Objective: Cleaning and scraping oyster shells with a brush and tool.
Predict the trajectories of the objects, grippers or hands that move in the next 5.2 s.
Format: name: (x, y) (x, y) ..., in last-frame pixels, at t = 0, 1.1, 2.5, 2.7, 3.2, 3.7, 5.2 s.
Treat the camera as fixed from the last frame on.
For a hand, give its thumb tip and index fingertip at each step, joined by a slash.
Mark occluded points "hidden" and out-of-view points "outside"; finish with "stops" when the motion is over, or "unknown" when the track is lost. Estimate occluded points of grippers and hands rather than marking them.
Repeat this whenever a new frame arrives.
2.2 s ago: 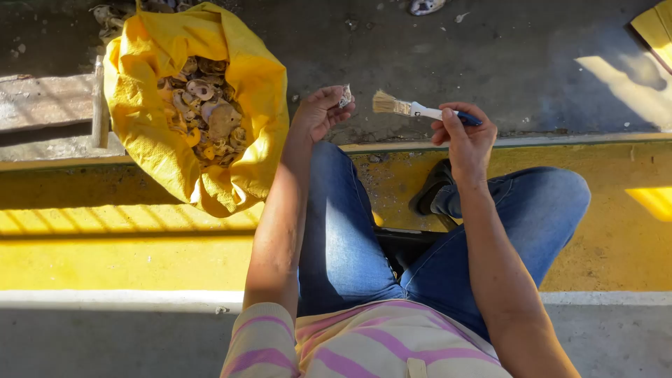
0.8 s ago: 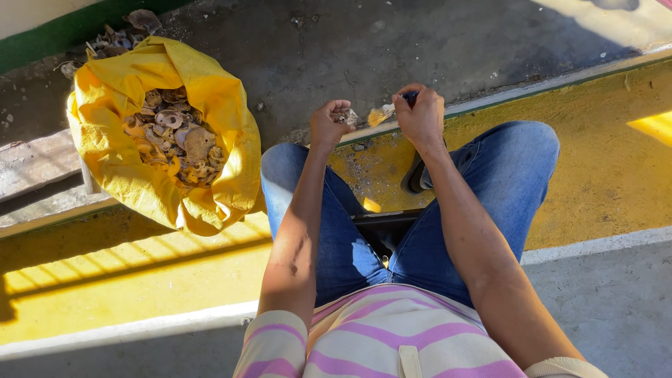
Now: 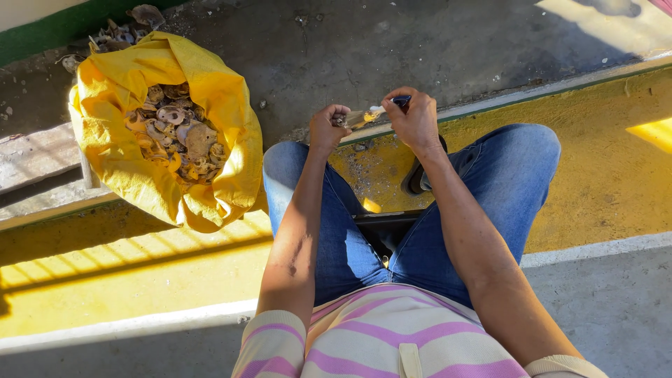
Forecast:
small paintbrush with blue and white handle: (378, 110) (405, 133) (409, 113) (409, 113) (376, 106) (384, 117) (401, 101)
left hand: (352, 132)/(348, 112) (343, 147)/(336, 145) (233, 163)/(225, 161) (222, 151)/(219, 153) (335, 111)/(336, 100) (343, 117)/(345, 107) (335, 113)/(336, 107)
right hand: (387, 101)/(389, 101) (400, 127)/(407, 122) (412, 108)/(415, 104) (412, 109)/(416, 106) (394, 106)/(392, 101) (385, 112)/(390, 109) (414, 94)/(413, 93)

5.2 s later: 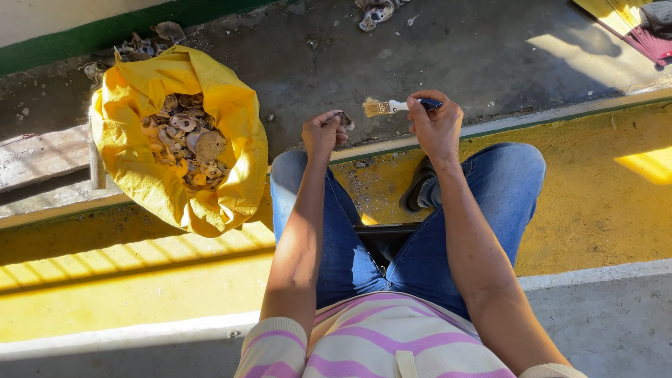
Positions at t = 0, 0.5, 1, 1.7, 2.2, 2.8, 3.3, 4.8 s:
small paintbrush with blue and white handle: (399, 105) (397, 109) (394, 115) (396, 143) (394, 146) (392, 139) (384, 115) (383, 115)
small gray and white oyster shell: (343, 122) (348, 124) (348, 123) (371, 70) (389, 30) stops
small pale oyster shell piece: hidden hidden hidden hidden hidden (211, 161) (349, 125) (370, 127)
left hand: (335, 117)/(336, 111) (349, 126)/(343, 111) (346, 128)/(345, 118) (332, 56)/(329, 36) (221, 173)/(220, 168) (213, 162)/(212, 161) (343, 118)/(344, 115) (360, 138)/(365, 134)
right hand: (411, 99)/(410, 98) (405, 103)/(406, 102) (404, 105)/(405, 106) (399, 129)/(402, 129) (393, 136)/(397, 135) (394, 133)/(398, 130) (403, 111)/(399, 109) (390, 108)/(392, 109)

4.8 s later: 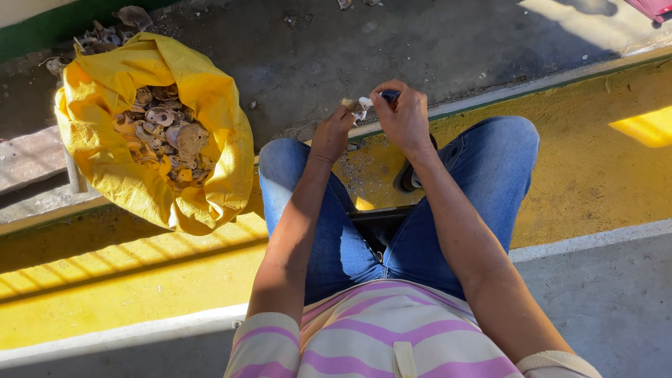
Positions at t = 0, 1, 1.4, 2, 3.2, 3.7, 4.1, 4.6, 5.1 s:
small paintbrush with blue and white handle: (368, 102) (394, 111) (377, 118) (368, 120) (372, 118) (366, 115) (363, 115) (361, 119) (360, 112)
yellow sack of oyster shells: (155, 132) (155, 132) (155, 132) (155, 132) (150, 159) (179, 149) (215, 138) (216, 130) (218, 122)
left hand: (346, 126)/(351, 121) (320, 45)/(308, 20) (216, 163)/(215, 155) (219, 174)/(219, 175) (241, 124)/(224, 119) (268, 104)/(266, 101) (297, 98)/(284, 86) unknown
right hand: (374, 93)/(376, 94) (401, 96)/(405, 98) (378, 105)/(383, 104) (371, 113)/(372, 110) (374, 113)/(377, 110) (369, 113)/(372, 108) (367, 110)/(370, 106) stops

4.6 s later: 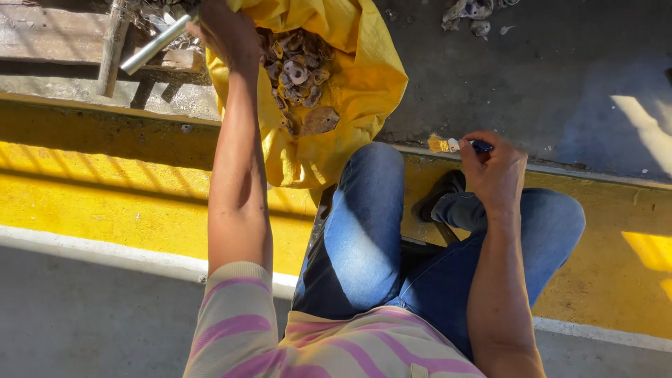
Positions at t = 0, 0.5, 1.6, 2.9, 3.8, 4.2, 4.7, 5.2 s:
small paintbrush with blue and white handle: (458, 146) (459, 138) (493, 151) (477, 150) (454, 143) (467, 146) (459, 146) (467, 139)
yellow sack of oyster shells: (296, 82) (306, 75) (310, 79) stops
large flat oyster shell: (320, 120) (320, 120) hidden (435, 141) (443, 133) (435, 132) (437, 121) (435, 137)
right hand: (465, 141)/(469, 137) (468, 138)/(471, 134) (495, 153)/(502, 145) (492, 152)/(489, 151) (462, 147)/(461, 143) (486, 143)/(485, 144) (476, 144)/(472, 145) (483, 141)/(481, 139)

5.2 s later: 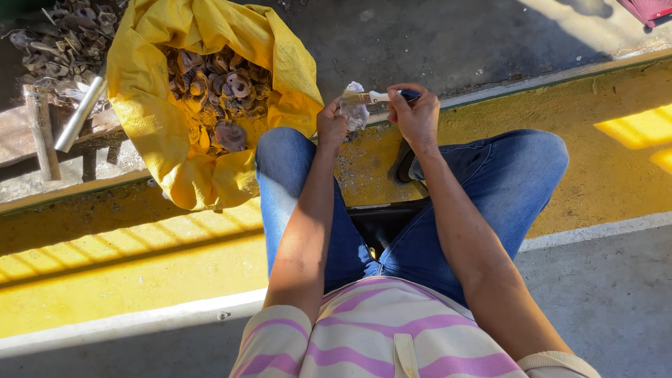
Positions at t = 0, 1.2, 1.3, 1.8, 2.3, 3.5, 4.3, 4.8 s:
small paintbrush with blue and white handle: (380, 97) (396, 88) (382, 97) (417, 86) (396, 93) (286, 72) (388, 100) (408, 86)
yellow sack of oyster shells: (212, 99) (212, 99) (212, 99) (212, 99) (212, 99) (177, 130) (179, 117) (179, 117)
large flat oyster shell: (354, 107) (354, 114) (356, 115) outside stops
white oyster shell with dark spots: hidden hidden hidden hidden hidden (186, 105) (351, 92) (344, 96)
left hand: (345, 119)/(346, 98) (343, 123)/(346, 105) (343, 124)/(346, 107) (325, 37)/(310, 30) (239, 126)/(240, 113) (189, 115)/(187, 111) (343, 96)/(346, 97) (338, 98)/(339, 98)
right hand: (393, 92)/(393, 92) (400, 85)/(399, 85) (394, 95)/(394, 93) (428, 79)/(429, 80) (405, 87)/(407, 85) (294, 78)/(293, 69) (402, 94)/(400, 93) (420, 81)/(417, 81)

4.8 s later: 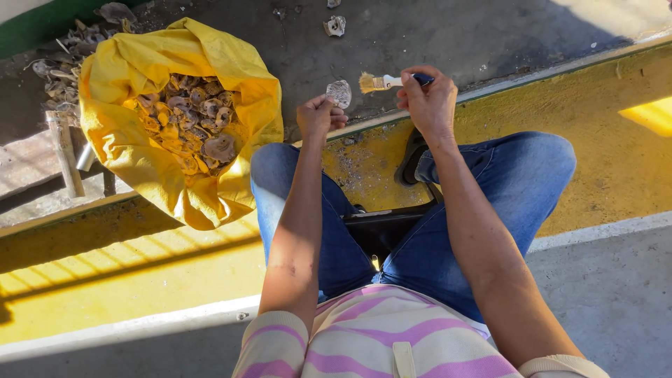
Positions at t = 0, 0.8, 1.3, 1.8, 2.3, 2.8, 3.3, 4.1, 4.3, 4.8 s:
small paintbrush with blue and white handle: (394, 81) (378, 102) (374, 94) (368, 86) (372, 86) (385, 112) (370, 105) (371, 94) (371, 102) (391, 107)
round pinkish-purple oyster shell: (219, 148) (219, 148) (219, 148) (219, 148) (219, 148) (219, 148) (222, 150) (282, 110) (342, 105) (353, 126)
left hand: (331, 98)/(333, 97) (336, 99)/(334, 88) (332, 98)/(330, 88) (333, 97)/(329, 87) (332, 102)/(331, 93) (320, 35)/(309, 27) (219, 146)/(215, 138) (274, 112)/(270, 111) (331, 108)/(327, 108) (337, 127)/(336, 127)
right hand: (405, 75)/(403, 75) (390, 90)/(388, 91) (386, 89)/(383, 87) (383, 87)/(380, 86) (382, 91)/(379, 88) (390, 105)/(390, 103) (376, 106)/(376, 97) (387, 89)/(384, 85) (393, 90)/(387, 91) (397, 98)/(395, 101)

